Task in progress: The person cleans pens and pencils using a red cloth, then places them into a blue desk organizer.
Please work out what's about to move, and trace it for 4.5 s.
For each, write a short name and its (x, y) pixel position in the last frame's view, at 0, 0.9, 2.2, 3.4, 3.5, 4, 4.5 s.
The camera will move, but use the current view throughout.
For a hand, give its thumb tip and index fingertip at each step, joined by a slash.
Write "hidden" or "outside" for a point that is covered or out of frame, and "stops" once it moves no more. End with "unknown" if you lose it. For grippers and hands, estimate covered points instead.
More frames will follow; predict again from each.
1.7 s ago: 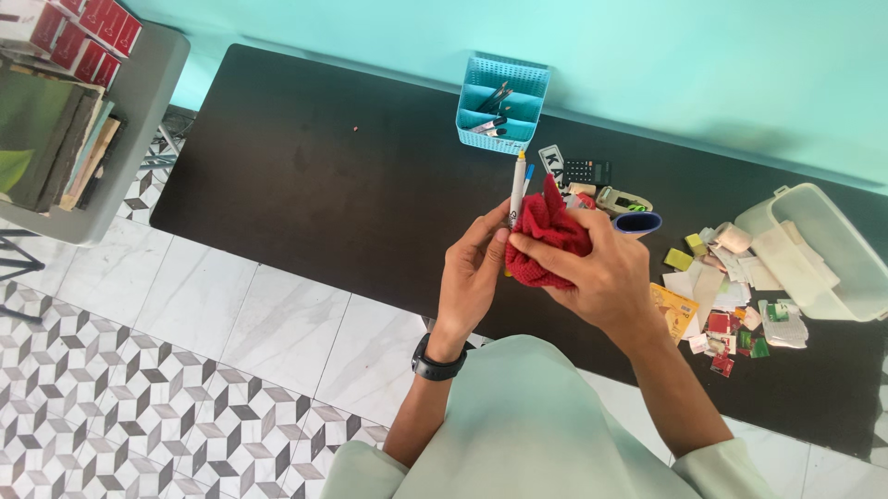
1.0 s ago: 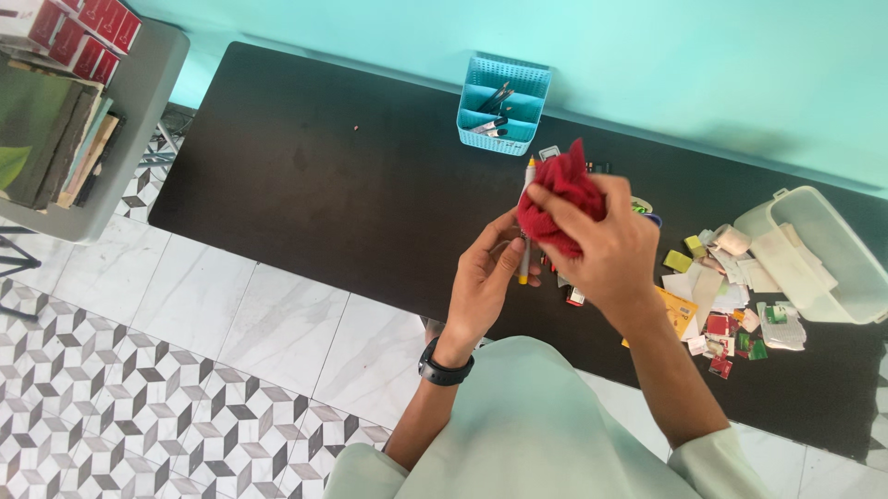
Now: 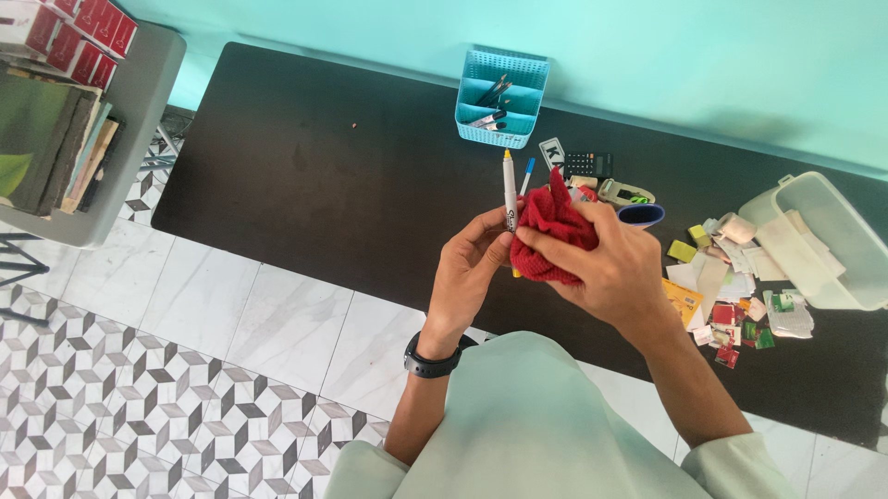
red cloth: (551, 233) (543, 227) (532, 178) (541, 222) (545, 209) (540, 218) (554, 231)
white marker with yellow ends: (511, 212) (510, 212) (512, 214) (506, 217) (512, 223) (518, 231) (534, 233)
left hand: (509, 237)/(519, 209) (504, 224)/(504, 182) (507, 212)/(517, 186) (500, 219)/(501, 183) (506, 225)/(507, 190) (507, 220)/(517, 191) (524, 229)/(531, 195)
right hand: (537, 268)/(526, 231) (522, 264)/(517, 216) (516, 216)/(511, 167) (523, 260)/(517, 215) (524, 244)/(520, 199) (535, 266)/(516, 202) (541, 248)/(531, 211)

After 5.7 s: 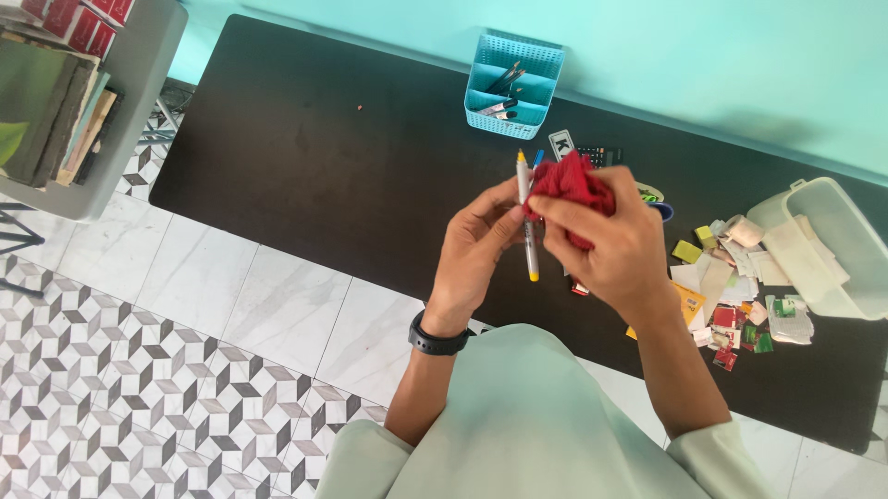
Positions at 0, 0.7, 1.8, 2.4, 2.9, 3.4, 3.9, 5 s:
red cloth: (570, 193) (567, 217) (560, 276) (565, 203) (557, 244) (545, 259) (549, 235) (564, 226)
white marker with yellow ends: (527, 215) (531, 234) (519, 231) (531, 250) (519, 239) (510, 240) (518, 244) (536, 250)
left hand: (520, 213)/(532, 182) (520, 226)/(521, 181) (505, 215)/(520, 185) (525, 237)/(539, 212) (517, 220)/(530, 198) (511, 231)/(509, 196) (509, 222)/(527, 200) (527, 242)/(536, 201)
right hand: (545, 220)/(538, 198) (541, 249)/(537, 225) (537, 292)/(532, 266) (536, 227)/(537, 199) (531, 266)/(531, 237) (520, 282)/(520, 258) (523, 258)/(521, 231) (539, 249)/(538, 221)

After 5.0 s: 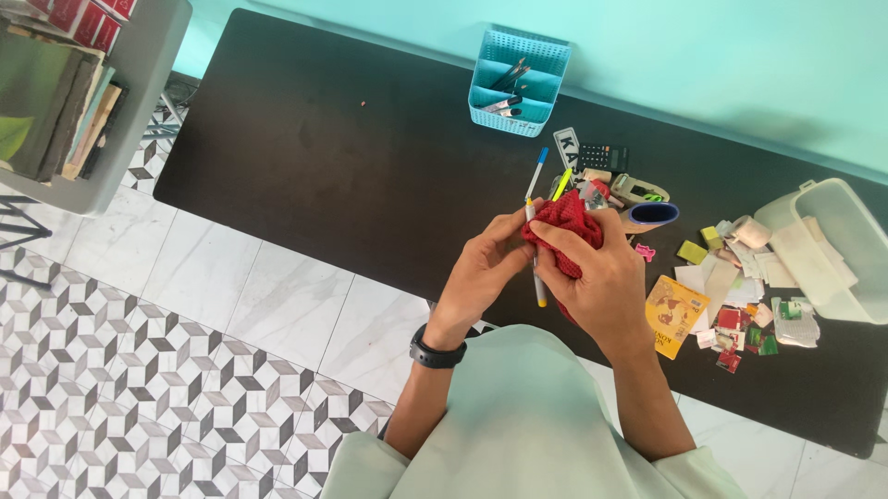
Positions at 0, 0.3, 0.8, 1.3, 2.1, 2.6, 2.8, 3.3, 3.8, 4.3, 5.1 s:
red cloth: (563, 229) (565, 238) (553, 257) (560, 237) (566, 214) (563, 253) (575, 231) (577, 214) (574, 254) (561, 264) (583, 254)
white marker with yellow ends: (536, 252) (535, 247) (519, 240) (525, 239) (535, 239) (523, 235) (534, 247) (547, 243) (536, 234) (543, 248) (502, 204)
left hand: (527, 244)/(537, 203) (530, 255)/(532, 200) (516, 225)/(522, 196) (516, 228)/(529, 197) (524, 235)/(532, 192) (521, 221)/(527, 185) (527, 229)/(538, 199) (538, 232)/(545, 194) (525, 217)/(537, 187) (533, 232)/(535, 203) (477, 206)/(465, 197)
right hand: (538, 251)/(538, 224) (539, 260)/(540, 229) (529, 276)/(528, 247) (532, 258)/(535, 230) (536, 236)/(540, 207) (537, 271)/(539, 243) (546, 251)/(550, 223) (546, 234)/(552, 204) (551, 264)/(551, 238) (555, 268)/(554, 246) (588, 253)/(595, 232)

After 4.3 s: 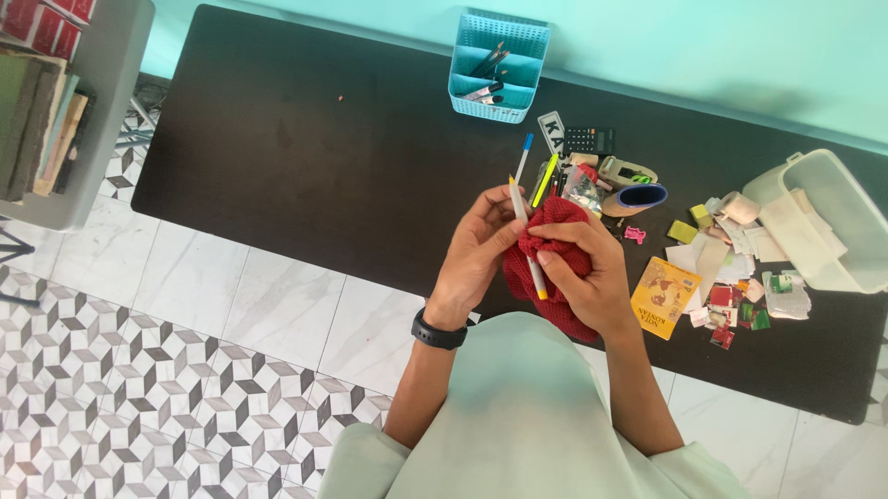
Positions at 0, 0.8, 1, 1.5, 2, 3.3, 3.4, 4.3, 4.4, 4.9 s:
red cloth: (547, 252) (569, 241) (576, 229) (551, 223) (547, 207) (516, 150) (516, 148) (518, 201) (523, 220) (567, 282)
white marker with yellow ends: (527, 237) (483, 195) (518, 217) (527, 214) (515, 220) (494, 94) (499, 95) (520, 96) stops
left hand: (516, 221)/(518, 190) (458, 198)/(445, 189) (498, 225)/(488, 220) (514, 244)/(521, 217) (507, 231)/(523, 221) (505, 118)/(505, 115) (506, 122)/(506, 121) (497, 177)/(502, 173) (497, 204)/(500, 202) (528, 240)/(518, 232)
right hand: (541, 256)/(539, 234) (574, 239)/(579, 217) (556, 234)/(572, 212) (527, 241)/(531, 215) (529, 214)/(528, 188) (518, 121)/(522, 114) (517, 124)/(521, 117) (513, 171)/(515, 168) (514, 189)/(515, 186) (554, 247)/(555, 239)

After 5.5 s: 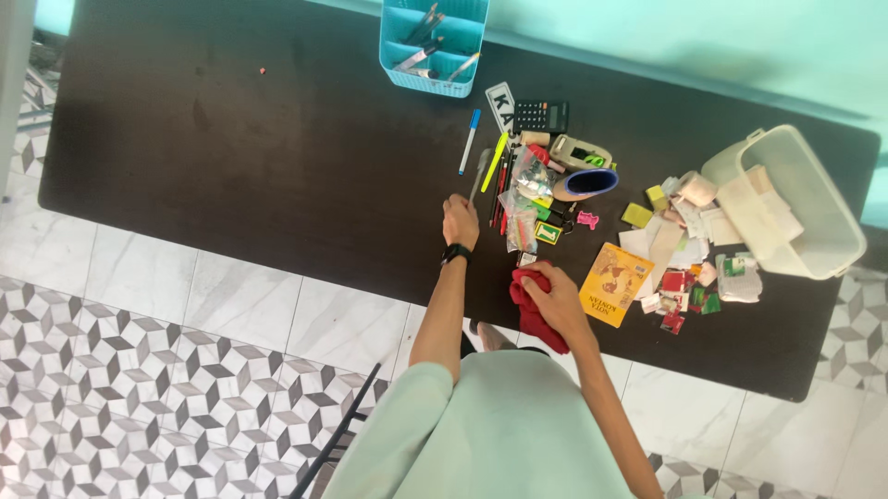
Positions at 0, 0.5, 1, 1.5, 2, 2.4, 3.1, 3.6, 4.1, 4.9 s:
red cloth: (534, 305) (518, 267) (491, 240) (481, 220) (496, 156) (483, 186) (483, 247) (487, 203) (482, 207) (490, 235)
clear pen with black tip: (477, 177) (474, 210) (480, 207) (475, 194) (477, 201) (471, 174) (466, 224) (464, 221) (464, 219) (475, 217)
left hand: (471, 199)/(465, 199) (468, 252)/(465, 246) (464, 246)/(474, 225) (460, 240)/(460, 189) (461, 243)/(470, 194) (451, 201)/(460, 164) (451, 220)/(466, 195) (442, 214)/(456, 209) (445, 218)/(455, 205) (455, 221)/(459, 188)
right hand: (520, 273)/(519, 261) (514, 236)/(512, 224) (476, 259)/(472, 235) (462, 248)/(458, 223) (469, 183)/(464, 157) (457, 203)/(457, 174) (459, 270)/(464, 242) (456, 226)/(463, 200) (448, 227)/(455, 202) (464, 261)/(466, 236)

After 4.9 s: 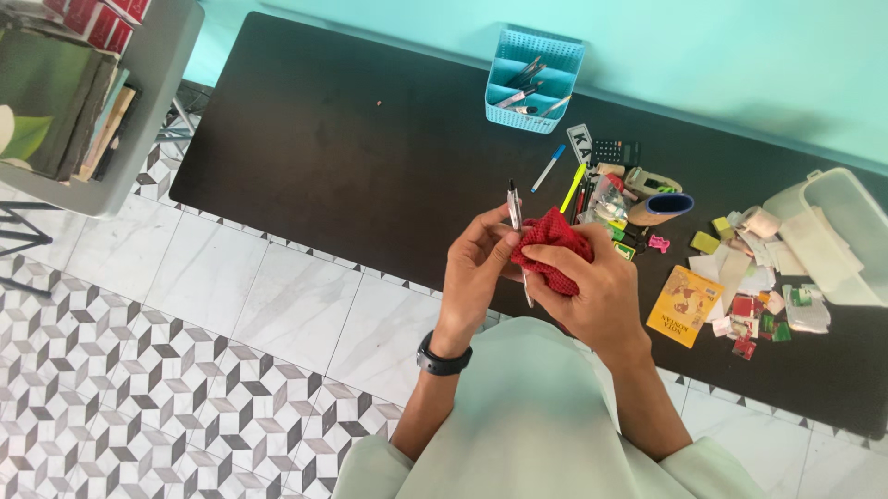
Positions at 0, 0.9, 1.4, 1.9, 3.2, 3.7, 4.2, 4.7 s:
red cloth: (554, 248) (594, 215) (574, 241) (575, 193) (615, 156) (601, 181) (603, 184) (582, 248)
clear pen with black tip: (520, 243) (553, 224) (524, 193) (537, 213) (564, 224) (557, 213) (555, 213) (543, 202)
left hand: (513, 237)/(516, 206) (543, 215)/(550, 185) (519, 192)/(521, 166) (523, 202)/(540, 184) (559, 226)/(565, 192) (551, 219)/(554, 176) (549, 215)/(555, 179) (540, 202)/(540, 168)
right hand: (525, 275)/(531, 248) (564, 233)/(571, 204) (548, 265)/(552, 236) (547, 215)/(554, 189) (580, 188)/(582, 163) (567, 223)/(568, 199) (574, 210)/(576, 181) (558, 272)/(556, 246)

